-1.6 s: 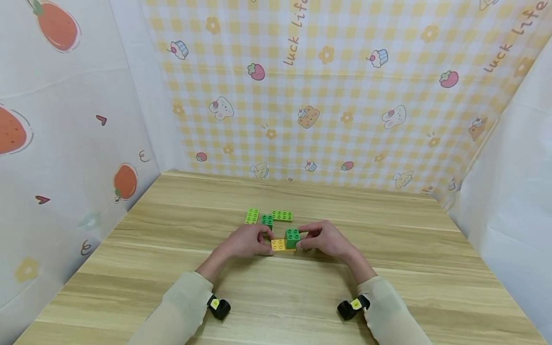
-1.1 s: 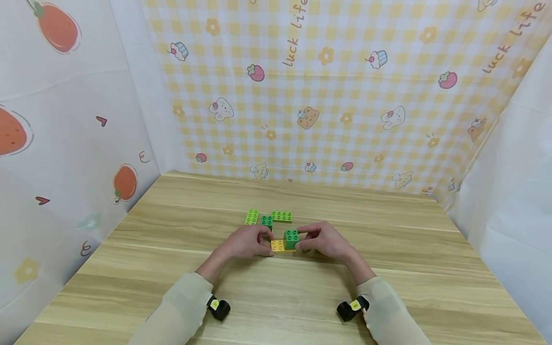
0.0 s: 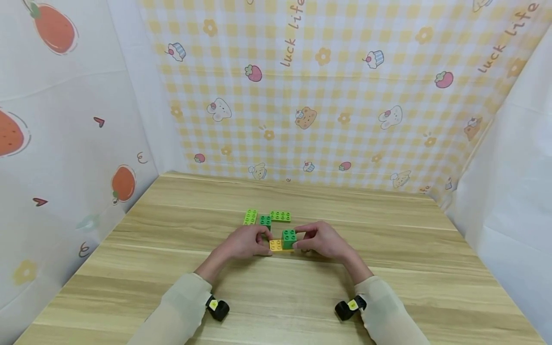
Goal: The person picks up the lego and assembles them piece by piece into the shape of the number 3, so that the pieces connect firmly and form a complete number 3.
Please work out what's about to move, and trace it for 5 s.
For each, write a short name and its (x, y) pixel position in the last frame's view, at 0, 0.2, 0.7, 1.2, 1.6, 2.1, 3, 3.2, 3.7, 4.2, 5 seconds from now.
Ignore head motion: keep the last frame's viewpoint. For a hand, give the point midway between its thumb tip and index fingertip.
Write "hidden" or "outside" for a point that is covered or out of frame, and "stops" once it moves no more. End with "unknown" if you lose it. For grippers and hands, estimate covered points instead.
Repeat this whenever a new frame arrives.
left hand: (268, 250) (268, 250) (268, 249) (268, 249) (268, 249) (268, 250) (269, 250) (268, 249) (256, 237) (245, 227) (243, 225)

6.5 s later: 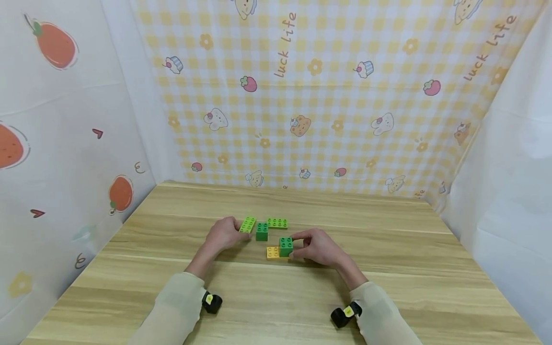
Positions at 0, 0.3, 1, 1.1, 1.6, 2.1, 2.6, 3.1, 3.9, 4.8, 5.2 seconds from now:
lime green flat lego plate: (248, 225) (247, 225) (245, 226) (244, 225) (242, 220) (243, 216) (249, 213) (255, 214) (272, 225) (279, 237) (280, 238)
left hand: (241, 237) (239, 237) (237, 236) (236, 235) (233, 228) (232, 223) (237, 220) (243, 221) (258, 230) (265, 239) (266, 241)

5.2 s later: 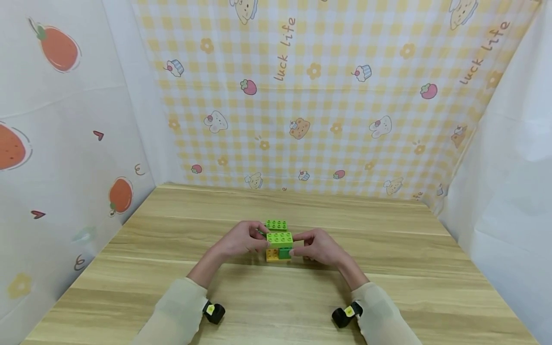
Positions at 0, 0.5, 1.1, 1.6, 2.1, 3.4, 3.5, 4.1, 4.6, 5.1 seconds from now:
left hand: (266, 243) (266, 244) (266, 245) (265, 245) (266, 244) (266, 243) (266, 243) (266, 244) (257, 228) (251, 224)

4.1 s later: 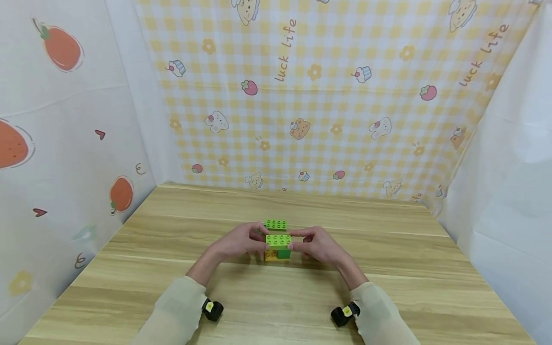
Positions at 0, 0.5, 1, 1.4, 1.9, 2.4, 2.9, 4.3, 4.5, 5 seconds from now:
left hand: (266, 243) (257, 227) (251, 224) (253, 228) (255, 232) (255, 234) (255, 232) (258, 227) stops

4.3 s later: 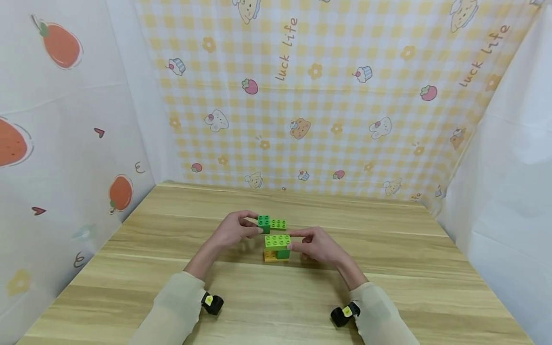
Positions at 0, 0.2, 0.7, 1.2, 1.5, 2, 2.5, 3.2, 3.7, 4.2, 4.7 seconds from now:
green square lego brick: (264, 224) (265, 224) (268, 224) (273, 226) (276, 228) (281, 231) (283, 232) stops
left hand: (258, 226) (259, 226) (262, 225) (267, 226) (270, 228) (274, 232) (276, 233) (280, 235) (280, 238) stops
right hand: (283, 242) (283, 242) (283, 242) (283, 242) (283, 242) (283, 242) (285, 235) stops

